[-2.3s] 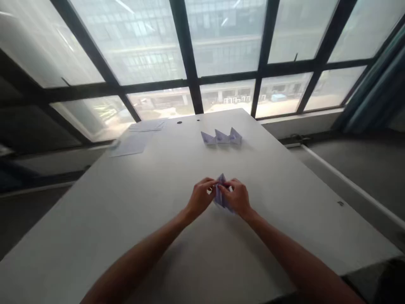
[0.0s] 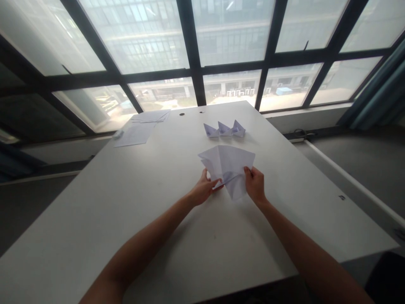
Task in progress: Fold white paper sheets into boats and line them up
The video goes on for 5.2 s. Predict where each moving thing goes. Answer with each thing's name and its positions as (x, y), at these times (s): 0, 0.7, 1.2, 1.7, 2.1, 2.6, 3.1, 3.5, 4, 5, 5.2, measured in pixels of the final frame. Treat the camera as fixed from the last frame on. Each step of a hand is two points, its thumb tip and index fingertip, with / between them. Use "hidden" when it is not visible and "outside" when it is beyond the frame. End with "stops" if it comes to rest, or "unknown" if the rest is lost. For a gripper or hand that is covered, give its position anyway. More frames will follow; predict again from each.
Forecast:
white paper boat sheet: (228, 167) (225, 170) (205, 194) (185, 201) (161, 202) (146, 197) stops
white paper boat sheet: (211, 131) (211, 131) (211, 131) (211, 131) (211, 131) (211, 131) (210, 136) (217, 172) (223, 180) (218, 170) (221, 169)
left hand: (222, 178)/(215, 166) (200, 168)/(204, 174) (202, 181)/(199, 170) (199, 187)/(202, 173) (189, 181)/(187, 170) (188, 140)/(189, 139) (207, 134)/(206, 136) (211, 168)/(219, 161) (213, 179)/(212, 169) (219, 186)/(194, 163) (218, 187)/(194, 162)
right hand: (245, 167)/(247, 177) (250, 165)/(248, 170) (231, 183)/(231, 174) (212, 213)/(207, 201) (182, 234)/(181, 220) (200, 199)/(193, 196) (209, 189)/(202, 187) (217, 168)/(216, 168) (239, 165)/(240, 168) (230, 176)/(230, 177) (234, 174)/(233, 176)

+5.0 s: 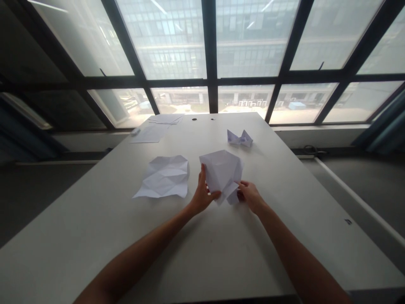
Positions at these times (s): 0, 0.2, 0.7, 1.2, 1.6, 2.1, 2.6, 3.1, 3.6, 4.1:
white paper boat sheet: (222, 175) (225, 175) (228, 175) (207, 170) (177, 165) (182, 174) (180, 178) (176, 183) (164, 201) (166, 199)
left hand: (222, 191)/(201, 166) (221, 191)/(201, 165) (213, 177)/(206, 168) (187, 159)/(188, 162) (169, 141)/(166, 135) (187, 175)/(183, 164) (185, 178)/(179, 166) (179, 189)/(181, 171) (185, 174)/(181, 176) (195, 157)/(197, 162)
right hand: (234, 183)/(233, 184) (238, 182)/(236, 183) (246, 175)/(247, 183) (236, 179)/(235, 182) (175, 199)/(175, 193) (187, 207)/(184, 198) (188, 209)/(189, 202) (193, 210)/(194, 203) (177, 233)/(181, 222) (222, 165)/(219, 160)

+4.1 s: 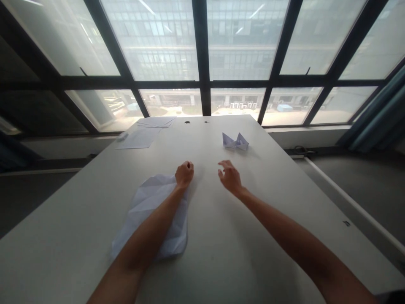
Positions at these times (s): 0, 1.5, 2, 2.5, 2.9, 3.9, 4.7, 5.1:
white paper boat sheet: (228, 141) (229, 191) (235, 191) (234, 188) (233, 184) (240, 173) (204, 186) (163, 229)
left hand: (190, 163)/(192, 168) (225, 184)/(227, 182) (227, 185)/(230, 186) (223, 177)/(223, 179) (220, 174)/(218, 178) (227, 187)/(224, 174) (180, 160)/(176, 166) (178, 183)/(170, 185)
right hand: (219, 172)/(216, 166) (233, 182)/(231, 186) (240, 179)/(237, 182) (256, 176)/(254, 179) (239, 181)/(239, 181) (255, 175)/(258, 185) (229, 197)/(230, 200) outside

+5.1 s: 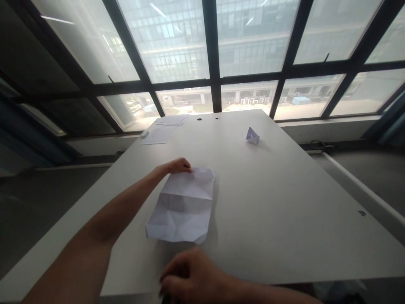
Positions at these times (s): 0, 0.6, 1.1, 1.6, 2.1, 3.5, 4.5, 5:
white paper boat sheet: (184, 205) (186, 197) stops
white paper boat sheet: (252, 136) (252, 136) (252, 135) (241, 143) (233, 168) (243, 173) (253, 160) (253, 165)
left hand: (193, 172)/(186, 173) (235, 168)/(239, 167) (227, 160)/(230, 160) (228, 160)/(230, 160) (232, 163)/(235, 160) (237, 163)/(236, 168) (241, 166)/(239, 161) (237, 167)/(236, 162)
right hand: (163, 280)/(160, 285) (177, 243)/(181, 223) (258, 142)/(261, 137) (254, 146)/(250, 146) (241, 176)/(238, 174) (252, 172)/(252, 173) (270, 164)/(269, 166) (281, 167)/(279, 169)

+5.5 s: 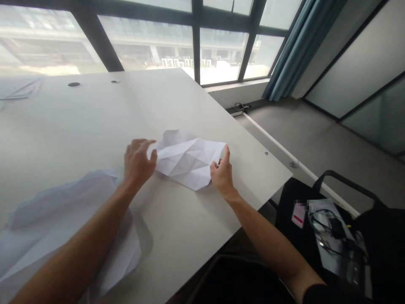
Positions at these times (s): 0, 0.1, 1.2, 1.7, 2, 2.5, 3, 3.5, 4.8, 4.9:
white paper boat sheet: (188, 160) (185, 163) (177, 176) (179, 180) (175, 175) (172, 165) (169, 166) (171, 164) (174, 167) (174, 167)
left hand: (156, 150)/(154, 141) (168, 157)/(164, 149) (167, 167)/(165, 155) (171, 161)/(166, 148) (158, 165)/(155, 152) (164, 171)/(162, 157) (166, 171)/(161, 156) (164, 170)/(158, 155) (154, 160)/(158, 152) (166, 166)/(166, 155)
right hand: (214, 163)/(226, 146) (207, 172)/(219, 151) (179, 153)/(181, 141) (175, 158)/(171, 149) (172, 159)/(169, 147) (162, 187)/(156, 183) (162, 171)/(156, 159) (171, 164)/(167, 150) (181, 144)/(183, 146) (181, 142)/(182, 140)

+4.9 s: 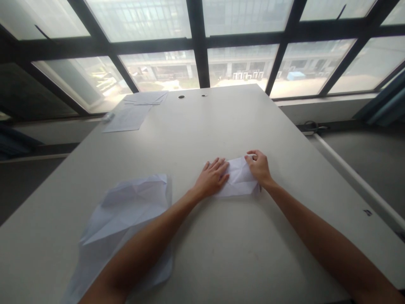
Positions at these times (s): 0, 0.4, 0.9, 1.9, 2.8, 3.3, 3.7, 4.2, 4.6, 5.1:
right hand: (246, 156)/(246, 154) (226, 176)/(223, 162) (235, 171)/(235, 158) (235, 169)/(236, 158) (244, 165)/(250, 152) (226, 175)/(227, 162) (241, 166)/(244, 155) (240, 166)/(245, 156) (229, 174)/(226, 161) (237, 168)/(240, 156)

